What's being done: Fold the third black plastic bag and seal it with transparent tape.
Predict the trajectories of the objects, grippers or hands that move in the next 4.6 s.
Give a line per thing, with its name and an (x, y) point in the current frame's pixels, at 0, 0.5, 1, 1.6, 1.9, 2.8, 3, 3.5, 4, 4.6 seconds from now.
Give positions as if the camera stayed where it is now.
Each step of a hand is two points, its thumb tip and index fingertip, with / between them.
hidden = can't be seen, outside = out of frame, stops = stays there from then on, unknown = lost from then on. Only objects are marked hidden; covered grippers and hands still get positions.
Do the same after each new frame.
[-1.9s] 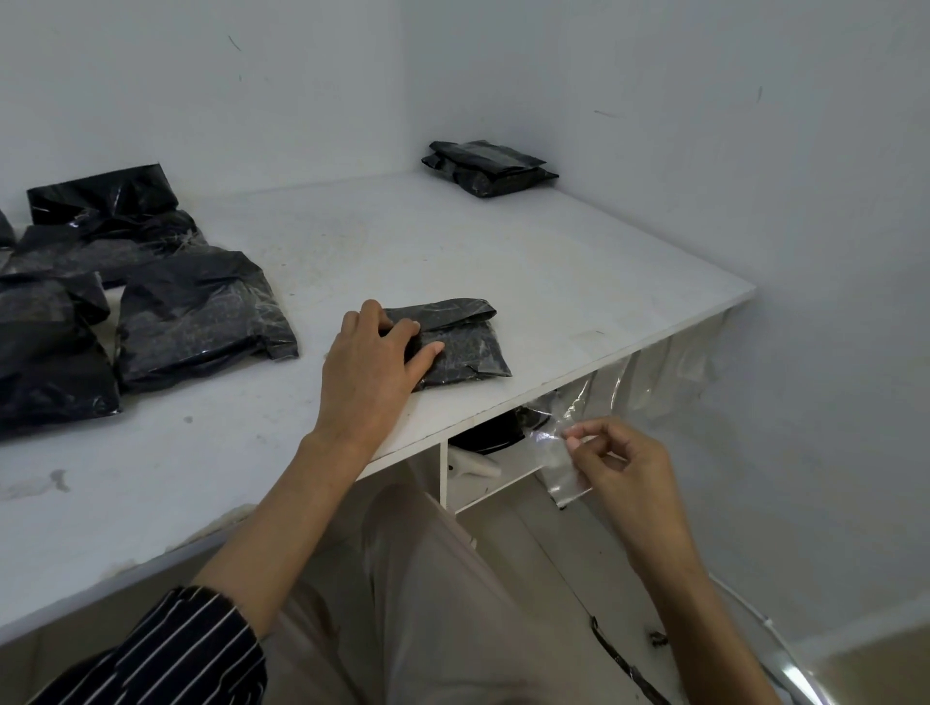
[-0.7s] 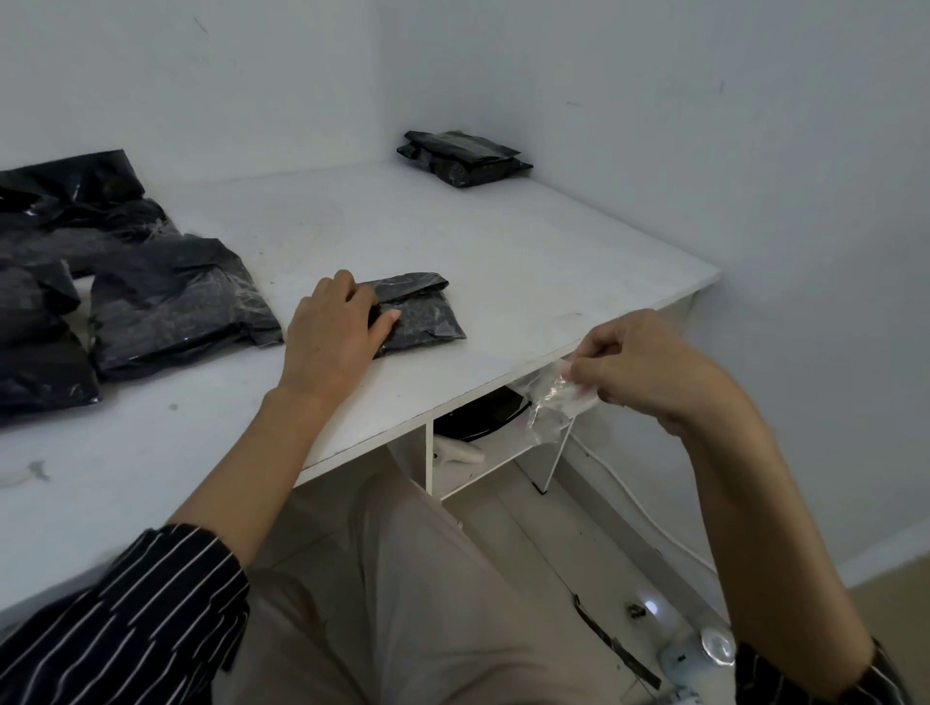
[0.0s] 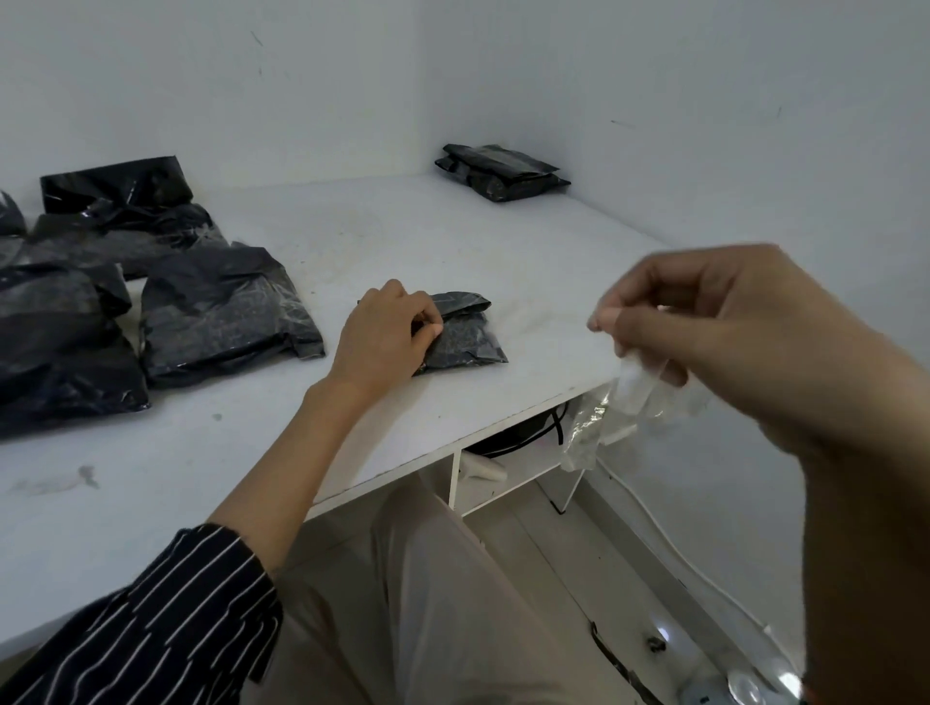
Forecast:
transparent tape strip: (639, 378) (462, 290) (430, 297) (430, 297) (423, 308) (421, 318) (414, 317) (431, 317) (448, 315) (456, 296)
left hand: (436, 310)/(432, 321) (300, 198)/(429, 301) (390, 249)/(408, 304) (398, 282)/(406, 304) (395, 301)/(396, 321) (406, 299)/(371, 310) (399, 301)/(353, 336) (442, 309)/(423, 271) (448, 327)/(426, 288) (468, 367)/(440, 265)
right hand: (594, 311)/(588, 324) (466, 270)/(463, 279) (433, 278)/(445, 288) (412, 258)/(451, 286) (425, 304)/(453, 301) (425, 308)/(459, 294) (429, 308)/(464, 290) (434, 312)/(464, 300) (463, 310)/(462, 286) (485, 288)/(478, 292)

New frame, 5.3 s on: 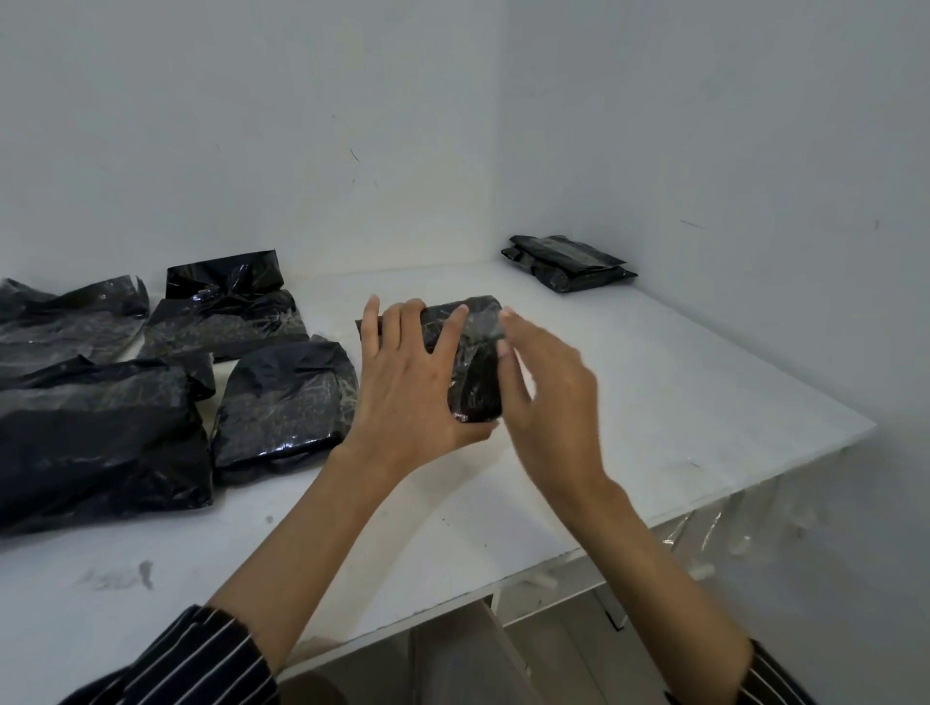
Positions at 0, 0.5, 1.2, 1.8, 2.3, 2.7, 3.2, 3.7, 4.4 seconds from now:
small black plastic bag: (462, 358) (474, 350) (475, 326) (469, 349) (471, 368) (483, 437) (476, 425) (484, 400) (570, 243)
transparent tape strip: (480, 327) (487, 314) (477, 299) (472, 324) (472, 339) (484, 414) (473, 412) (484, 380) (570, 239)
left hand: (500, 417)/(451, 318) (513, 413)/(467, 299) (477, 322)/(397, 270) (431, 299)/(404, 354) (437, 338)/(435, 372) (464, 398)/(431, 381) (470, 429)/(423, 387) (469, 392)/(438, 382) (557, 264)/(540, 240)
right hand: (508, 343)/(504, 313) (511, 321)/(505, 314) (530, 317)/(523, 308) (505, 325)/(500, 324) (504, 344)/(497, 358) (509, 407)/(516, 374) (484, 430)/(506, 391) (508, 418)/(530, 378) (602, 246)/(607, 239)

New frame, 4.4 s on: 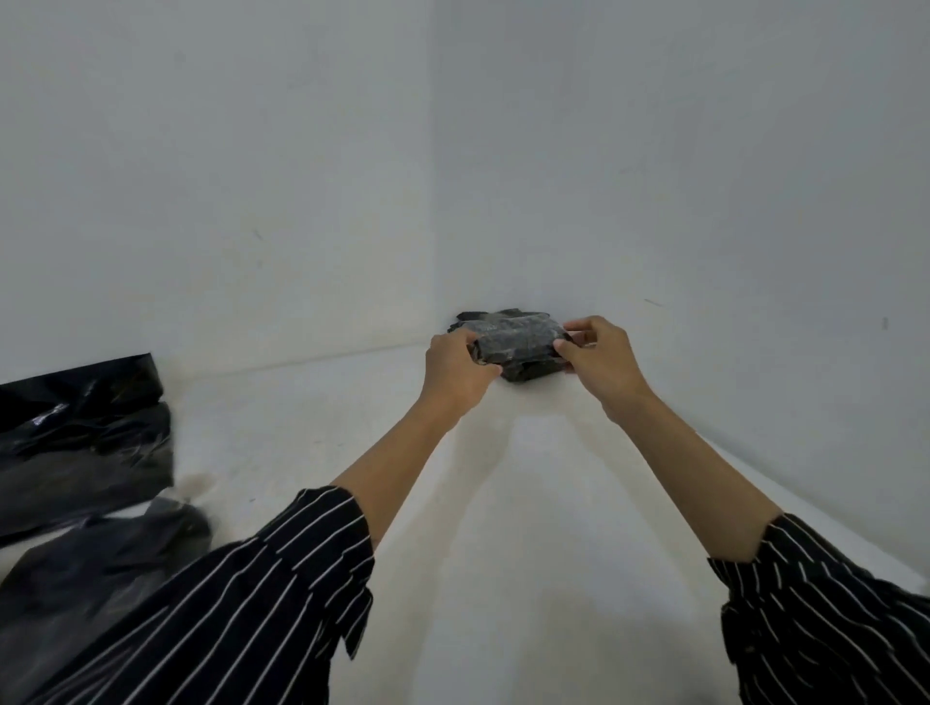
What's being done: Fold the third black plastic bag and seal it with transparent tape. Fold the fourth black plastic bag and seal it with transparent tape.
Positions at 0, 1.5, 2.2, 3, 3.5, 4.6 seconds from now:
small black plastic bag: (516, 339) (502, 326) stops
larger black plastic bag: (102, 574) (102, 574) (102, 574) (187, 534) (182, 529) (203, 542)
left hand: (501, 367)/(480, 336) (468, 356)/(462, 346) (100, 580)/(86, 552) (27, 632)/outside (67, 623)/(74, 562) (99, 621)/(110, 558)
right hand: (555, 341)/(561, 331) (509, 332)/(513, 337) (253, 532)/(275, 512) (210, 550)/(205, 560) (82, 440)/(101, 427) (226, 457)/(248, 424)

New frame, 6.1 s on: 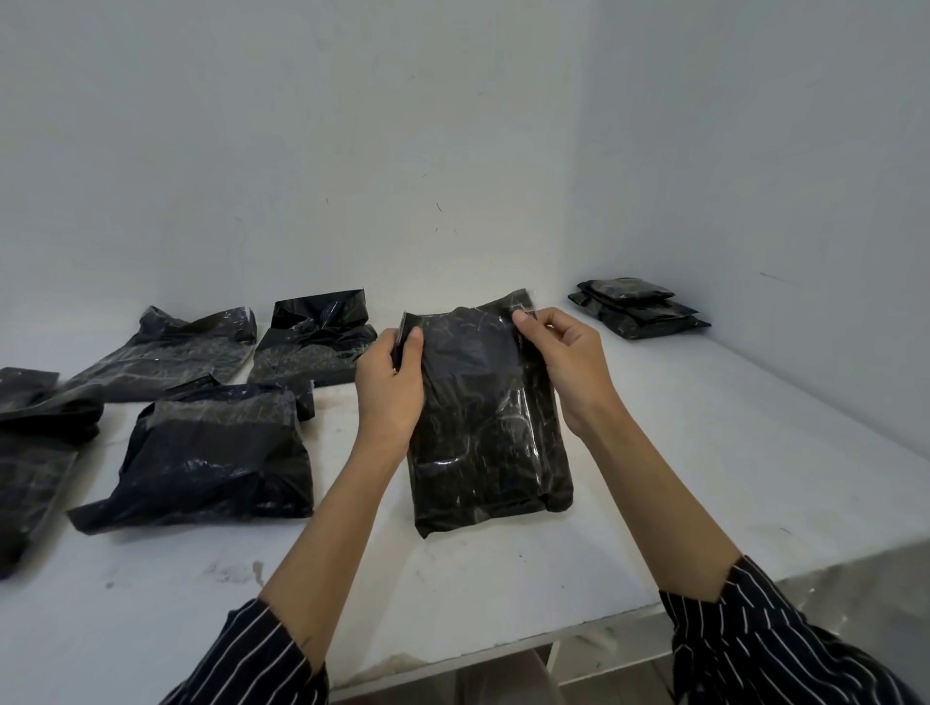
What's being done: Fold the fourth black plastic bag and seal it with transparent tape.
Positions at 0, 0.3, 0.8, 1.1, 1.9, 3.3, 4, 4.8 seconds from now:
larger black plastic bag: (484, 422) (491, 431) (497, 477) (497, 492) (490, 487) (495, 501) (491, 507) (505, 511)
left hand: (413, 323)/(425, 347) (417, 322)/(432, 351) (443, 383)/(447, 417) (452, 415)/(439, 390) (422, 425)/(402, 432) (428, 456)/(448, 451) (424, 460)/(434, 466) (513, 499)/(495, 449)
right hand: (512, 315)/(516, 336) (526, 321)/(517, 335) (526, 421)/(534, 439) (533, 414)/(534, 401) (509, 421)/(520, 415) (542, 447)/(536, 441) (553, 480)/(550, 481) (556, 498)/(539, 486)

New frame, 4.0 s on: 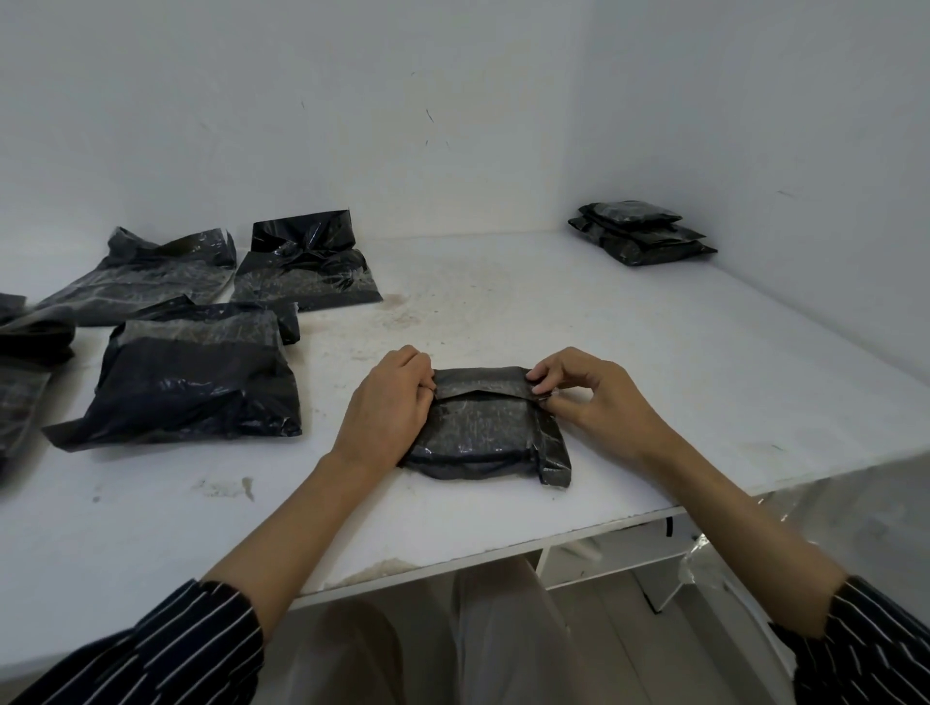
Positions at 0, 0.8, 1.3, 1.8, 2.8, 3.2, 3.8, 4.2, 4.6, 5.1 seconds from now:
larger black plastic bag: (484, 426) (498, 429) (526, 426) (566, 417) (627, 400) (635, 394) stops
transparent tape strip: hidden hidden hidden hidden (723, 543) (723, 543) (777, 577) (782, 535) (773, 519) (701, 387)
left hand: (415, 382)/(425, 387) (506, 416)/(489, 369) (497, 389)/(471, 417) (545, 398)/(552, 378) (609, 389)/(608, 377) (615, 382)/(617, 376) (613, 382)/(615, 377) (610, 381)/(614, 374) (595, 387)/(622, 393) (597, 301)/(627, 387)
right hand: (547, 401)/(544, 401) (550, 418)/(533, 407) (573, 392)/(570, 386) (570, 441)/(582, 420) (681, 391)/(686, 383) (803, 499)/(793, 495) (767, 524)/(760, 538) (790, 497)/(797, 526) (778, 478)/(788, 512) (697, 350)/(706, 362)

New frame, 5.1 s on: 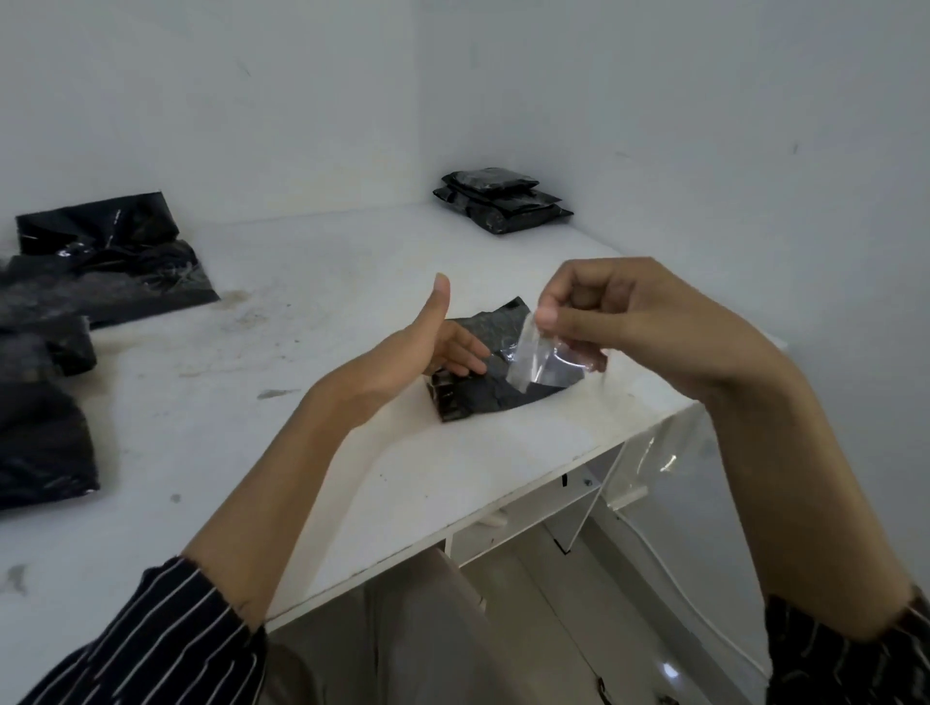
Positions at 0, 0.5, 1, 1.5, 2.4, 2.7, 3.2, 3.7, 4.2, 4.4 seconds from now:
transparent tape strip: (543, 358) (496, 339) (498, 352) (501, 342) (498, 343) (499, 347) (494, 352) (488, 358) (481, 358) (477, 359)
left hand: (445, 277)/(491, 361) (442, 284)/(487, 353) (463, 342)/(455, 365) (465, 342)/(449, 362) (478, 338)/(449, 361) (482, 340)/(448, 358) (472, 350)/(452, 364) (472, 353)/(440, 362) (454, 345)/(396, 371) (425, 322)/(396, 336)
right hand: (538, 319)/(548, 330) (497, 316)/(500, 321) (545, 343)/(517, 333) (542, 325)/(546, 320) (529, 334)/(525, 333) (521, 337)/(525, 338) (516, 342)/(521, 339) (509, 348)/(524, 333) (512, 351)/(534, 342) (513, 350)/(533, 341)

